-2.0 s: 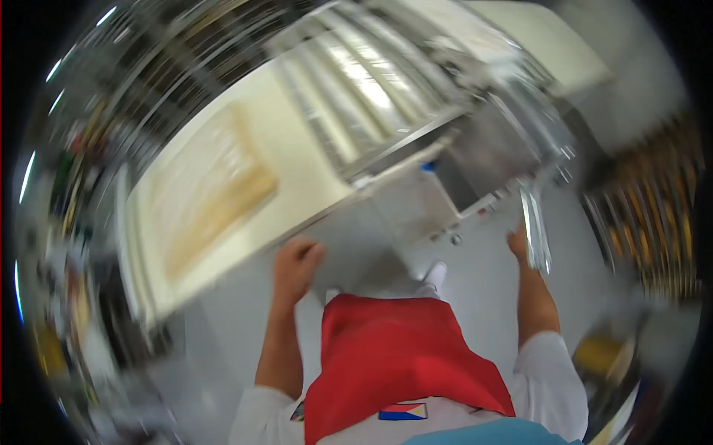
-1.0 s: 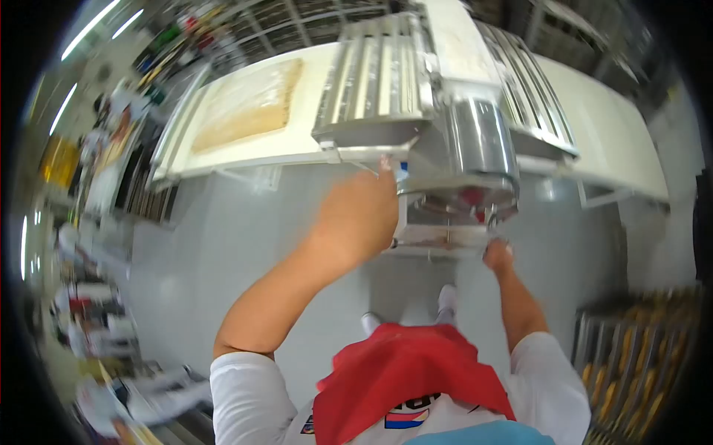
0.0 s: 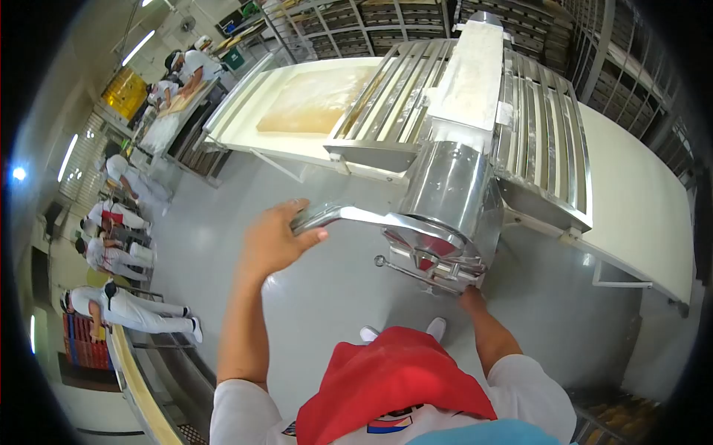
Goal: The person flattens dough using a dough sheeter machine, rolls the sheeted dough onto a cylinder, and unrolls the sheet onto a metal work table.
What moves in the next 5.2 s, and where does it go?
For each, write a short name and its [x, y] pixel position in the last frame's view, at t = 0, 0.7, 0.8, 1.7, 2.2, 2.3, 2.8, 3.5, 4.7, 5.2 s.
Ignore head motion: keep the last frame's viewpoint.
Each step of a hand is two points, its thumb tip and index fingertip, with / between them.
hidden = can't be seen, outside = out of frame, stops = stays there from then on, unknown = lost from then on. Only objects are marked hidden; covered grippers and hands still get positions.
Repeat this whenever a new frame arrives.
floured dough sheet: [316, 101] [356, 106] [372, 107] [405, 112] [400, 109] [399, 109] [399, 110] [399, 110] [490, 148] [501, 146]
left hand: [320, 231]/[305, 202] [297, 119]/[299, 116] [311, 115]/[313, 108] [343, 121]/[351, 112] [352, 122]/[358, 108] [354, 123]/[359, 109] [318, 139]/[320, 124] [339, 327]/[331, 322] [485, 444]/outside outside
right hand: [462, 295]/[468, 291] [479, 351]/[483, 351] [462, 356]/[468, 356] [421, 391]/[430, 392] [422, 401]/[430, 399] [420, 399]/[432, 401] [467, 386]/[484, 379] [592, 244]/[601, 228] [532, 174]/[520, 153] [542, 172]/[532, 152]

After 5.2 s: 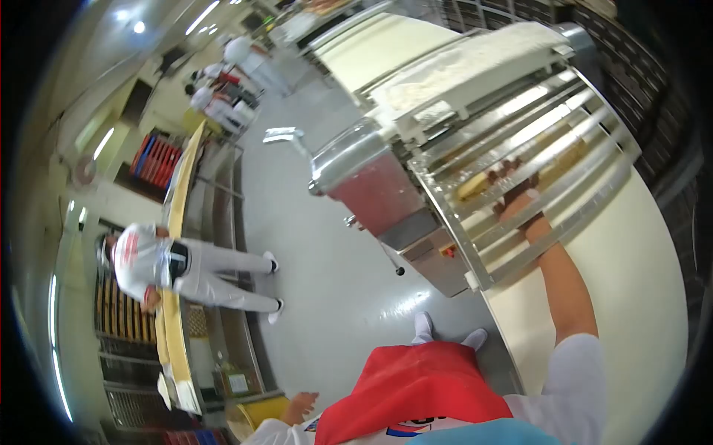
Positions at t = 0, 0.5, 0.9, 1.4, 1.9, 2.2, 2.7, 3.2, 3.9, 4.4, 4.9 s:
floured dough sheet: [515, 165] [533, 177] [519, 173] [531, 179] [530, 178] [535, 181] [536, 186] [547, 191] [549, 192] [562, 208] [566, 223]
left hand: [319, 397]/[316, 400] [331, 402]/[329, 393] [344, 403]/[342, 396] [350, 385]/[352, 383] [355, 394]/[353, 390] [356, 391]/[354, 387] [355, 384]/[357, 383] [361, 378]/[361, 374] [360, 359]/[360, 358] [360, 356]/[358, 354] [366, 326]/[364, 328]
right hand: [491, 200]/[492, 174] [503, 216]/[511, 194] [518, 218]/[512, 193] [523, 232]/[524, 202] [529, 242]/[534, 223] [536, 246]/[530, 222] [539, 254]/[539, 226] [543, 268]/[545, 233] [548, 285]/[553, 254] [556, 298]/[560, 267] [562, 312]/[565, 282]

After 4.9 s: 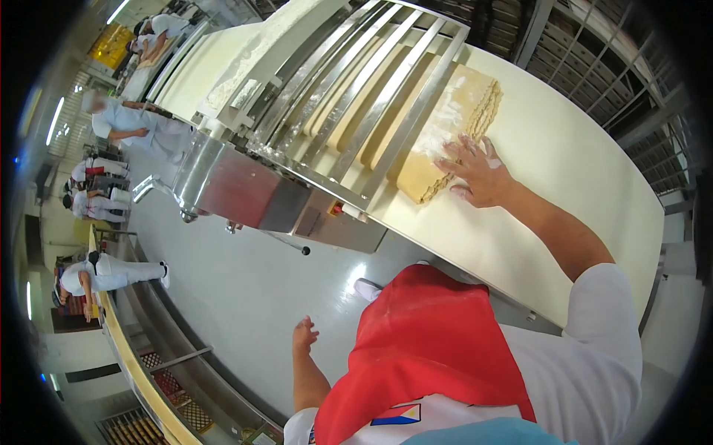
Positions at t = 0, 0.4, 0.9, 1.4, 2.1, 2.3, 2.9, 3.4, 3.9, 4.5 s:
floured dough sheet: [414, 118] [421, 121] [439, 134] [486, 153] [513, 167] [504, 170] [511, 160] [502, 163] [484, 172] [484, 172]
chrome thickness adjustment handle: [143, 188] [143, 188] [143, 188] [143, 188] [143, 188] [143, 188] [143, 188] [143, 188] [159, 186] [195, 198]
control lever with black knob: [305, 250] [305, 250] [305, 250] [297, 255] [298, 255] [298, 255] [298, 255] [298, 255] [300, 256] [276, 252]
left hand: [307, 316]/[308, 319] [300, 279]/[303, 284] [301, 253]/[299, 255] [287, 245]/[296, 246] [275, 314]/[274, 314] [275, 341]/[273, 341] [277, 316]/[271, 315] [148, 213]/[129, 202] [160, 189]/[158, 187] [198, 197]/[196, 197]
right hand: [458, 190]/[440, 162] [471, 200]/[454, 172] [500, 222]/[483, 192] [546, 261]/[562, 235] [481, 94]/[484, 79] [461, 82]/[464, 73] [419, 145]/[423, 130] [418, 194]/[416, 175] [291, 261]/[295, 250] [294, 257]/[294, 246]

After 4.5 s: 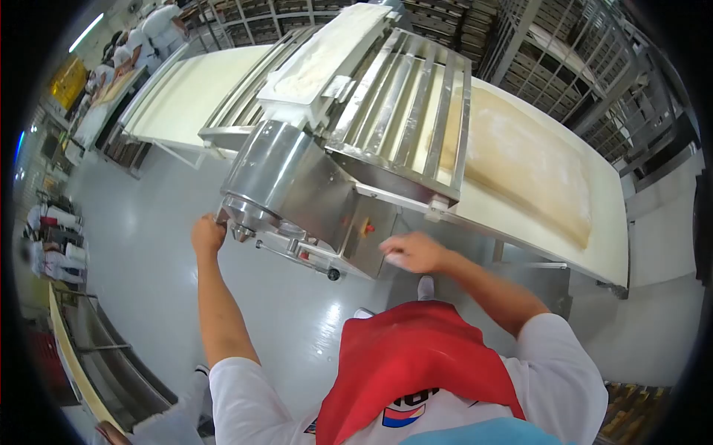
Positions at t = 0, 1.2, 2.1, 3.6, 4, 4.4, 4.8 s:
floured dough sheet: [519, 162] [477, 124] [450, 113] [206, 93] stops
chrome thickness adjustment handle: [216, 222] [202, 235] [202, 241] [217, 221] [217, 222] [218, 221] [233, 235]
left hand: [221, 221]/[216, 222] [209, 217]/[215, 217] [203, 222]/[212, 221] [217, 223]/[215, 221] [220, 224]/[215, 222] [219, 223]/[215, 222] [242, 235]/[235, 235]
right hand: [393, 259]/[385, 250] [494, 197]/[491, 171] [469, 181]/[462, 159] [364, 279]/[355, 267] [337, 287]/[321, 275] [349, 289]/[336, 282] [351, 286]/[338, 279]

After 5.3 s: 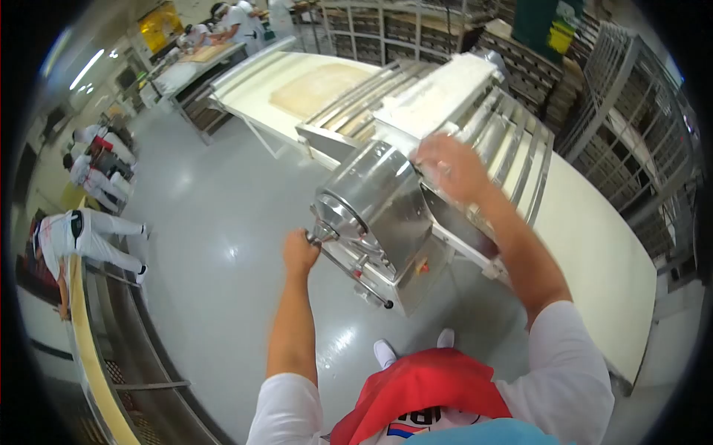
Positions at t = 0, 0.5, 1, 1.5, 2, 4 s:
left hand: [317, 246]/[305, 238] [330, 431]/[327, 432] [320, 401]/[319, 401] [338, 387]/[334, 387] [535, 293]/[533, 286] [394, 294]/[390, 296]
right hand: [427, 173]/[415, 166] [426, 128]/[402, 121] [425, 103]/[418, 94] [594, 211]/[589, 205] [636, 342]/[638, 340] [652, 315]/[652, 312]

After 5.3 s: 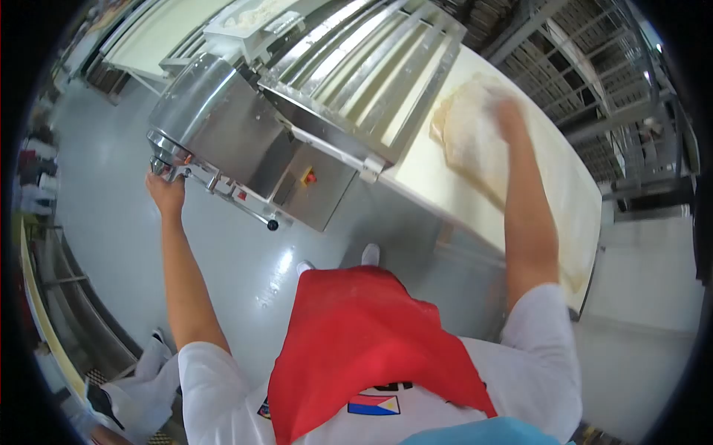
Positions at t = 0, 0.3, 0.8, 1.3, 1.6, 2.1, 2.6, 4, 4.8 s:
floured dough sheet: [515, 169] [515, 169] [515, 169] [515, 169] [515, 169] [485, 139] [463, 123] [441, 97] [429, 93]
chrome thickness adjustment handle: [173, 175] [181, 165] [193, 170] [195, 175] [197, 183] [195, 191] [198, 191] [199, 188] [200, 184]
control lever with black knob: [272, 225] [272, 225] [261, 217] [253, 220] stops
left hand: [179, 182]/[159, 169] [185, 174]/[180, 163] [191, 174]/[189, 174] [202, 179]/[194, 181] [208, 181]/[196, 177] [207, 184]/[192, 175] [210, 187]/[196, 174] [210, 193]/[194, 177] [203, 192]/[190, 182]
right hand: [497, 110]/[501, 101] [401, 209]/[401, 190] [255, 221]/[260, 212] [311, 216]/[307, 203] [455, 222]/[452, 207] [528, 243]/[538, 215] [501, 223]/[508, 197] [467, 194]/[468, 170] [437, 169]/[437, 144]

